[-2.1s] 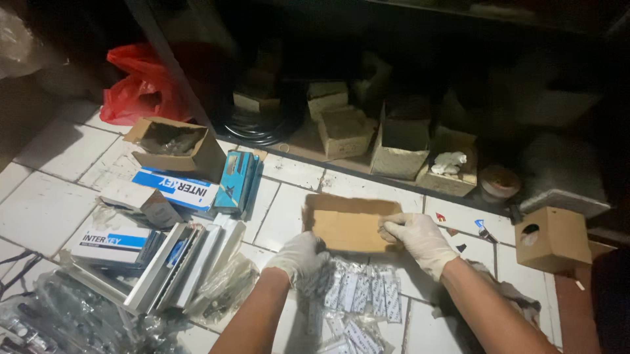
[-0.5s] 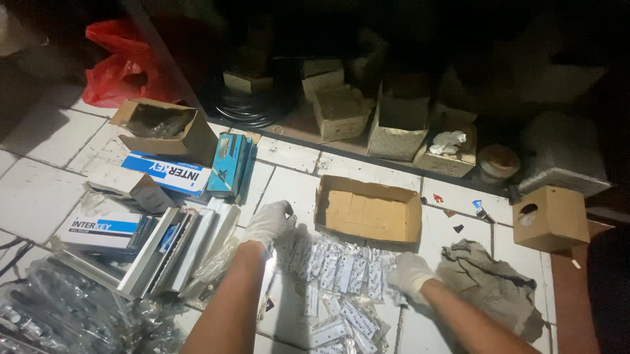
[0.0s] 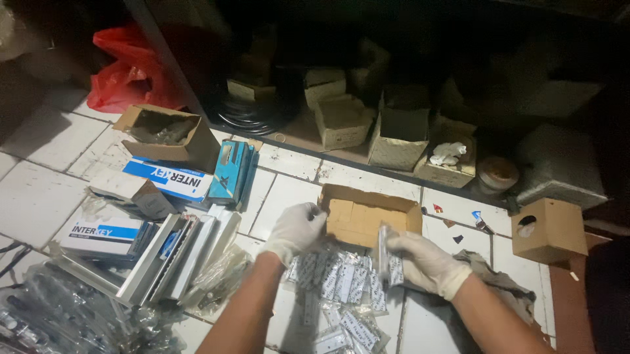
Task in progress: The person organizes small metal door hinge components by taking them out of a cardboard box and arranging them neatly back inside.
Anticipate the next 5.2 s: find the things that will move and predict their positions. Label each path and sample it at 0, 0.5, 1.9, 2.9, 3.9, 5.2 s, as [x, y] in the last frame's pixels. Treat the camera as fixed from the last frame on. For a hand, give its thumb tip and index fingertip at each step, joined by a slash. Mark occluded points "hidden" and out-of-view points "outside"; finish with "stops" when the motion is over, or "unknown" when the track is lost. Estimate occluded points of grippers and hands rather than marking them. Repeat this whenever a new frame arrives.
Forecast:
bagged metal hinge: [390, 258] [374, 238] [336, 227] [336, 212] stops
bagged metal hinge: hidden hidden hidden hidden [337, 241] [360, 241]
left hand: [326, 218]/[324, 218] [374, 215]/[362, 222] [333, 230]/[333, 226] [326, 251]/[336, 241] [352, 228]/[359, 227] [366, 221]/[371, 218]
right hand: [386, 254]/[381, 241] [362, 220]/[362, 206] [324, 228]/[329, 225] [353, 243]/[356, 249] [379, 279]/[379, 277] [361, 238]/[358, 241]

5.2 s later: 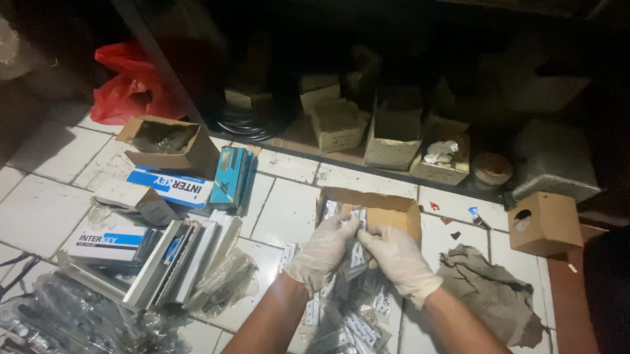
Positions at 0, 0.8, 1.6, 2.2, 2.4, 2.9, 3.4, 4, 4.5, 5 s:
bagged metal hinge: [356, 239] [333, 212] [328, 214] hidden hidden hidden hidden hidden hidden hidden
bagged metal hinge: hidden [307, 220] [343, 213] [331, 207] [327, 206] [323, 212] stops
bagged metal hinge: hidden hidden hidden hidden hidden hidden hidden [351, 277] [379, 240] [384, 231]
bagged metal hinge: hidden hidden hidden hidden hidden hidden hidden [333, 263] [335, 248] [292, 225]
left hand: [361, 219]/[366, 216] [312, 206]/[304, 213] [303, 220]/[298, 223] [306, 217]/[300, 223] [309, 216]/[303, 224] [309, 217]/[302, 223] [300, 227]/[296, 234] [349, 261]/[329, 270] [350, 243]/[358, 229] [287, 211]/[283, 208]
right hand: [357, 236]/[355, 239] [340, 216]/[343, 223] [335, 224]/[340, 224] [327, 229]/[322, 226] [331, 225]/[324, 216] [325, 226]/[328, 214] [340, 282]/[353, 285] [344, 293]/[341, 272] [377, 255]/[365, 231] [370, 229]/[375, 231]

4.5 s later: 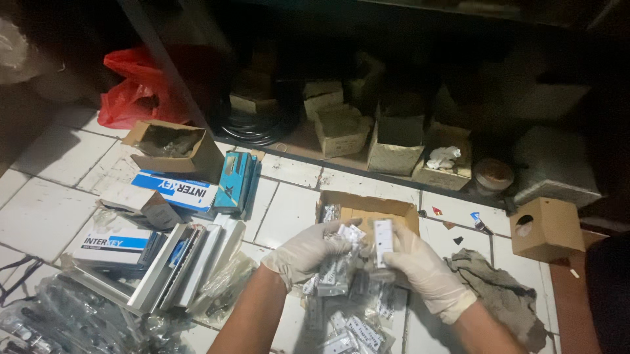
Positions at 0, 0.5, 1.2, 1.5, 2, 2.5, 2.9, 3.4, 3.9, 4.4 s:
bagged metal hinge: [384, 243] [386, 235] [341, 219] stops
bagged metal hinge: hidden hidden hidden [342, 223] [375, 226] [358, 225] [355, 221] stops
bagged metal hinge: hidden hidden hidden hidden hidden hidden hidden [353, 227] [388, 223] [367, 223]
bagged metal hinge: [340, 251] [296, 228] [310, 238] [327, 246] [312, 235] [324, 240] [330, 241] [330, 230] [315, 224] [320, 223]
left hand: [355, 246]/[362, 232] [292, 214]/[287, 212] [313, 217]/[305, 225] [335, 220]/[330, 229] [321, 219]/[312, 220] [326, 233]/[319, 226] [331, 226]/[326, 227] [350, 216]/[351, 219] [320, 218]/[317, 214] [318, 207]/[313, 212]
right hand: [382, 258]/[369, 235] [373, 233]/[378, 235] [349, 228]/[340, 220] [345, 232]/[341, 233] [370, 240]/[377, 238] [368, 234]/[359, 219] [355, 220]/[356, 219] [371, 222]/[362, 213] [385, 233]/[385, 241] [366, 232]/[370, 231]

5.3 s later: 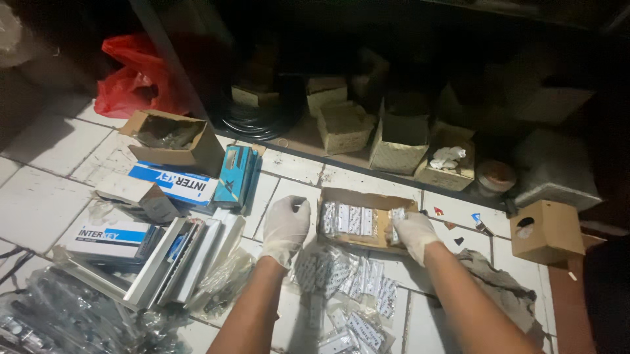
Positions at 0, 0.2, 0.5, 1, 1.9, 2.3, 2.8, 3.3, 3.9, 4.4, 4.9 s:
bagged metal hinge: [397, 224] [380, 223] stops
bagged metal hinge: hidden hidden hidden hidden hidden [450, 210] [440, 218] [401, 219] [385, 219] [394, 223] [394, 223]
bagged metal hinge: hidden hidden hidden hidden hidden hidden [342, 226] [336, 222] [333, 224] [346, 225] [367, 219]
left hand: [308, 207]/[307, 205] [314, 206]/[313, 205] [309, 207]/[309, 209] [304, 214]/[306, 219] [350, 202]/[374, 229] [348, 223]/[363, 222] [331, 208]/[334, 223] [323, 209]/[316, 214] [334, 196]/[324, 201] [344, 216]/[338, 214] [338, 207]/[327, 209]
right hand: [386, 226]/[386, 226] [387, 223]/[389, 226] [384, 226]/[376, 222] [333, 295]/[330, 290] [360, 228]/[336, 240] [374, 235]/[379, 256] [407, 221]/[405, 227] [399, 229]/[398, 230] [386, 230]/[383, 222] [378, 238]/[376, 226] [350, 234]/[357, 248]

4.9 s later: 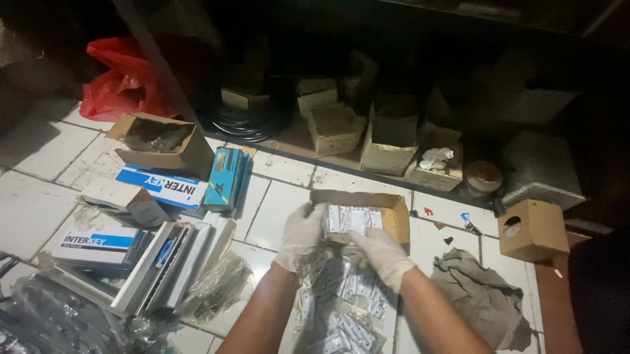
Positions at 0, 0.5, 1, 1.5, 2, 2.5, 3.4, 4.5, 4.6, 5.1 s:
bagged metal hinge: [354, 223] [390, 233] stops
bagged metal hinge: hidden hidden hidden hidden hidden hidden [375, 241] [422, 227] [423, 229] [401, 229]
bagged metal hinge: hidden hidden hidden hidden hidden hidden [336, 231] [315, 219] [315, 219] [313, 207]
left hand: [329, 211]/[319, 213] [319, 208]/[316, 206] [307, 203]/[305, 201] [310, 202]/[307, 199] [315, 199]/[320, 198] [324, 200]/[327, 201] [352, 213]/[355, 221] [326, 207]/[332, 212] [323, 208]/[329, 211] [332, 198]/[327, 213]
right hand: [340, 237]/[348, 251] [403, 223]/[403, 231] [358, 239]/[367, 246] [355, 248]/[365, 252] [383, 305]/[387, 290] [344, 351]/[352, 314] [368, 219]/[361, 227] [408, 218]/[405, 212] [412, 221]/[409, 213] [398, 226]/[396, 230]

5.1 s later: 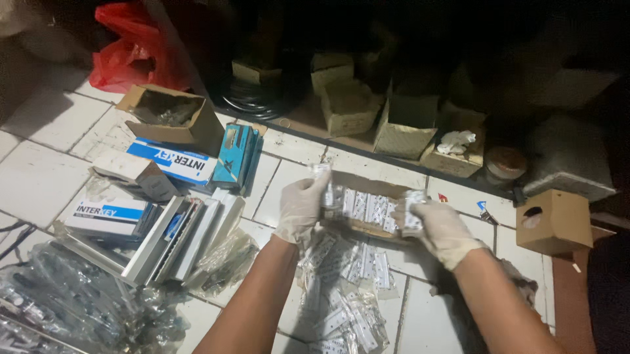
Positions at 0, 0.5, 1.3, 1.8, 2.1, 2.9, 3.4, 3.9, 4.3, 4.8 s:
bagged metal hinge: [413, 211] [343, 199] [337, 201] [337, 201] [337, 201] [337, 201] [337, 201] hidden hidden hidden
bagged metal hinge: [323, 185] [317, 187] [359, 202] [369, 206] [356, 205] [356, 205] [356, 205] hidden hidden hidden
bunch of bagged metal hinges: hidden hidden hidden [324, 252] [324, 252] [313, 250] [319, 250] [349, 225] [337, 213] [364, 232]
left hand: [343, 177]/[337, 192] [324, 192]/[321, 194] [344, 209]/[342, 206] [322, 194]/[321, 200] [317, 194]/[319, 197] [326, 188]/[327, 194] [320, 191]/[321, 199] [369, 209]/[370, 225] [341, 184]/[349, 201] [376, 229]/[365, 227]
right hand: [411, 209]/[408, 212] [366, 222]/[366, 218] [357, 210]/[358, 208] [371, 204]/[373, 203] [348, 250]/[346, 246] [339, 264]/[341, 268] [337, 264]/[338, 263] [359, 230]/[352, 228] [401, 199]/[397, 209] [369, 219]/[372, 213]

